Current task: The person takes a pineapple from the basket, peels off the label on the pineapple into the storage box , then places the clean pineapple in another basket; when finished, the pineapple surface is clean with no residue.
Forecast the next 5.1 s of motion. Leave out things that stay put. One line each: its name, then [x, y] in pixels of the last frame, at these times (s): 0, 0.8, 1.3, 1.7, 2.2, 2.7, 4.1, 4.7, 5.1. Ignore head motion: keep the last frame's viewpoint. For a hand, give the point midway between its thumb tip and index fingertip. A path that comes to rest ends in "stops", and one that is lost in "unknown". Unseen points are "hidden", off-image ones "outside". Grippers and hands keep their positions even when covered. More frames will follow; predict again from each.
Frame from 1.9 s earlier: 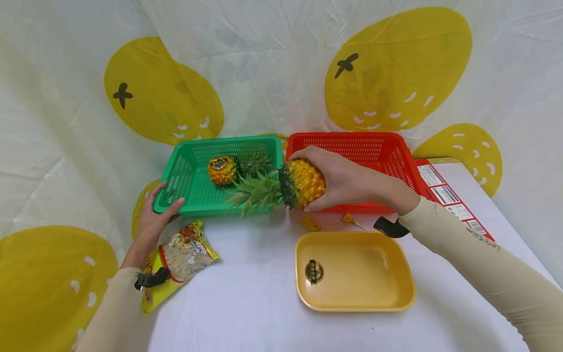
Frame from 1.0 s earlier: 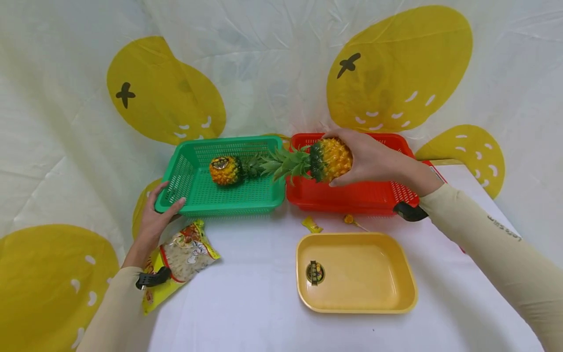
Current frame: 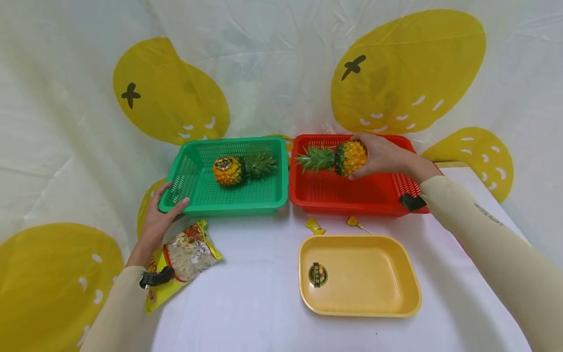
small pineapple: [347, 158] [344, 158] [341, 161] [341, 164] [342, 162] [343, 163] [313, 162] stops
right hand: [355, 160] [356, 162] [354, 164] [354, 165] [353, 164] [355, 163] [329, 160] [302, 161] [286, 158]

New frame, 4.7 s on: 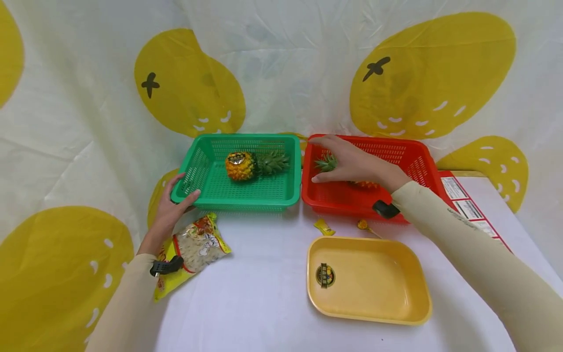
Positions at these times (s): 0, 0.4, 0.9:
right hand: [317, 161] [301, 158] [275, 153]

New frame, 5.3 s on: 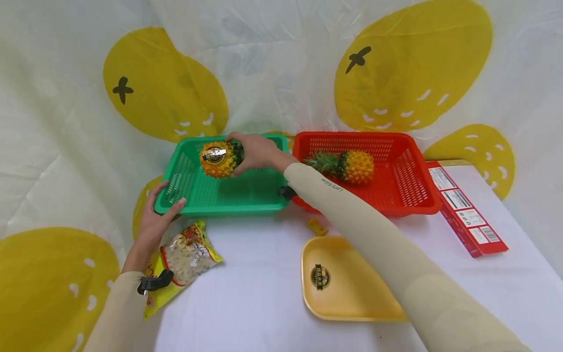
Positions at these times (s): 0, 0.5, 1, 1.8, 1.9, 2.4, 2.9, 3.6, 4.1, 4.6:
small pineapple: [226, 158] [223, 162] [229, 179] [233, 214] [234, 219] [239, 239] [242, 250] [244, 248] stops
round black and gold label: [214, 154] [210, 158] [215, 176] [220, 213] [220, 217] [226, 237] [229, 249] [233, 249] stops
right hand: [232, 158] [229, 161] [235, 178] [242, 213] [242, 218] [248, 238] [251, 249] stops

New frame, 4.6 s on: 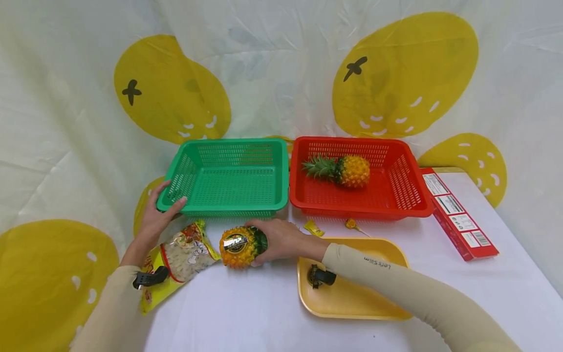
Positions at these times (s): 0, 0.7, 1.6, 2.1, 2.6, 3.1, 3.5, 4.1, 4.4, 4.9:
left hand: [177, 190] [166, 192] [194, 217] [235, 237] [250, 242] stops

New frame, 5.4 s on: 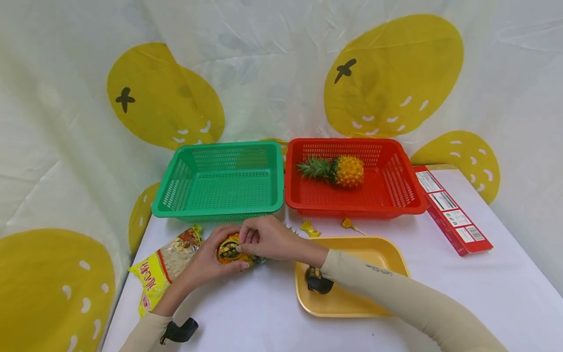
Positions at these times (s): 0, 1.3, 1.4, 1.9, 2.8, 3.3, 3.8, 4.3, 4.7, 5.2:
round black and gold label: [230, 250] [299, 245] [303, 246] [315, 259] [322, 264] [322, 266] [322, 266] [322, 266] [322, 266] hidden
right hand: [245, 249] [312, 244] [318, 246] [330, 256] [336, 257] [321, 248] [294, 239] [269, 238] [256, 241] [252, 243]

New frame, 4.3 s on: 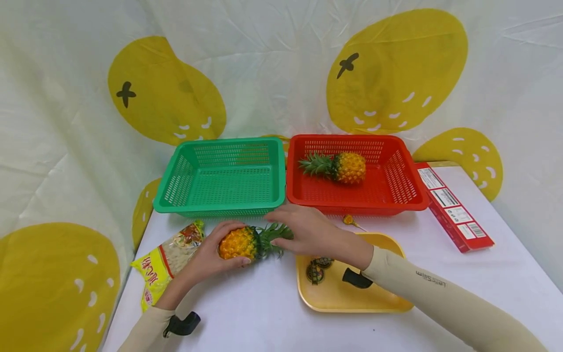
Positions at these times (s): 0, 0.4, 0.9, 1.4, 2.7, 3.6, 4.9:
left hand: [252, 244] [251, 243] [252, 243] [250, 244] [174, 191] stops
right hand: [272, 233] [258, 236] [254, 239] [252, 246] [253, 247] [252, 248] [243, 250]

